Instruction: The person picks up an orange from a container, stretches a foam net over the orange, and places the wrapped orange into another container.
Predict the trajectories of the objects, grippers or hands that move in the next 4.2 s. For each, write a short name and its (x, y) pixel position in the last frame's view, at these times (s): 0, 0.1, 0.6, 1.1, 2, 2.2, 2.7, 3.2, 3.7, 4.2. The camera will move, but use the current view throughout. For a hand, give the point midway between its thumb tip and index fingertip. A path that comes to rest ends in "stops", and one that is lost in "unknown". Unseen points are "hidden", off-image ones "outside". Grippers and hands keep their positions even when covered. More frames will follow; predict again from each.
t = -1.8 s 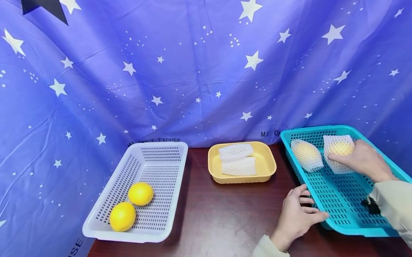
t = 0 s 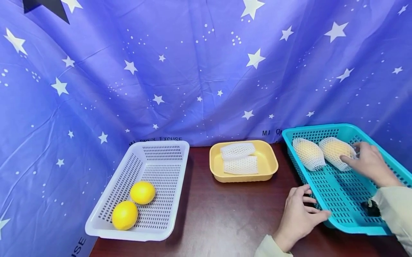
left hand: (327, 198) (326, 198) (313, 191) (297, 188) (269, 187) (265, 187) (254, 190) (250, 190) (238, 191) (224, 181)
right hand: (359, 151) (358, 151) (347, 153) (330, 156) (294, 172) (287, 175) (275, 182) (267, 183) (248, 186) (226, 188)

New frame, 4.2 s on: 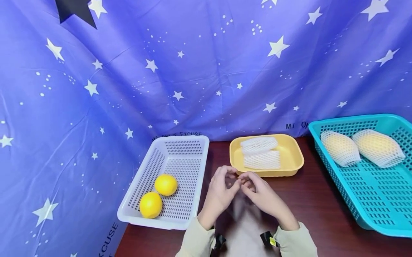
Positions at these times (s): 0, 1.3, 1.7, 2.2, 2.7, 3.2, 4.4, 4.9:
orange: (166, 185) (166, 185) (166, 185) (168, 185) (170, 185) (171, 185) (175, 177) (183, 176)
left hand: (244, 177) (192, 162) (179, 166) (173, 177) (176, 183) (178, 183) (183, 174) (192, 172)
right hand: (245, 183) (205, 195) (201, 198) (202, 198) (201, 200) (201, 200) (202, 200) (209, 191)

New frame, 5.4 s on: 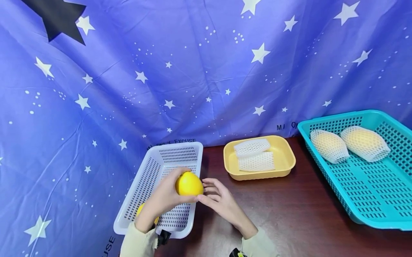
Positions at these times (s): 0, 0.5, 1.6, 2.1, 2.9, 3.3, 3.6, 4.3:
orange: (189, 186) (202, 192) (230, 199) (242, 205) (259, 205) stops
left hand: (200, 186) (213, 192) (240, 200) (253, 205) (268, 206) stops
right hand: (205, 189) (207, 191) (239, 197) (248, 197) (266, 200) (269, 201) stops

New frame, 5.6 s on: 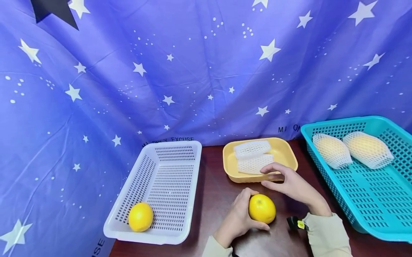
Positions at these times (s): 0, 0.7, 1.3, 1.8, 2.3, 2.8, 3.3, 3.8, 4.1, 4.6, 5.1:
white foam net: (255, 165) (255, 165) (255, 164) (254, 165) (254, 165) (254, 165) (255, 165) (258, 166) (261, 161) (270, 159) (278, 164)
right hand: (267, 179) (263, 163) (263, 165) (263, 167) (263, 164) (264, 164) (265, 163) (270, 163) (275, 161) (284, 163) (294, 171)

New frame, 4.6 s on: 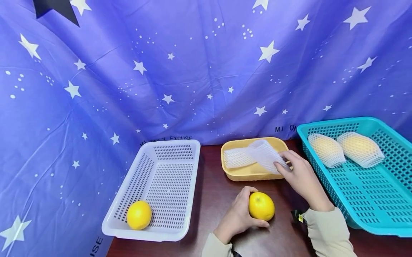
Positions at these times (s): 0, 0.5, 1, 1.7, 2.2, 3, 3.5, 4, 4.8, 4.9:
white foam net: (268, 157) (276, 162) (273, 164) (260, 173) (260, 176) (268, 204) (273, 195) (268, 191) (262, 193) (262, 193)
left hand: (270, 209) (272, 211) (271, 206) (269, 194) (262, 192) (262, 192) (257, 185) (255, 186) (255, 194) (256, 195)
right hand: (281, 161) (291, 169) (287, 171) (271, 181) (282, 175) (272, 180) (269, 187) (275, 185) (276, 188) (276, 189)

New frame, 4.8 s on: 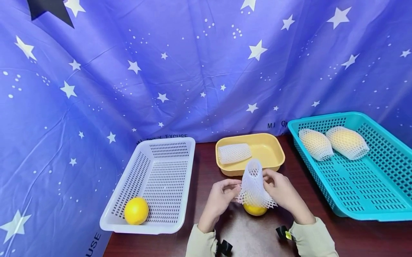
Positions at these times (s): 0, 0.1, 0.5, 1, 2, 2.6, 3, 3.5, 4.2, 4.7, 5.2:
orange: (255, 203) (255, 203) (255, 203) (255, 203) (256, 202) (256, 202) (255, 201) (256, 201) (254, 195) (251, 185) (250, 181)
white foam net: (254, 186) (254, 186) (254, 191) (254, 192) (253, 191) (254, 195) (255, 197) (256, 199) (254, 193) (251, 185) (250, 181)
left hand: (248, 187) (248, 188) (248, 192) (247, 196) (254, 192) (257, 199) (256, 202) (257, 204) (255, 198) (250, 189) (249, 185)
right hand: (267, 181) (267, 182) (267, 185) (270, 188) (262, 189) (263, 197) (265, 201) (267, 206) (263, 196) (259, 186) (256, 181)

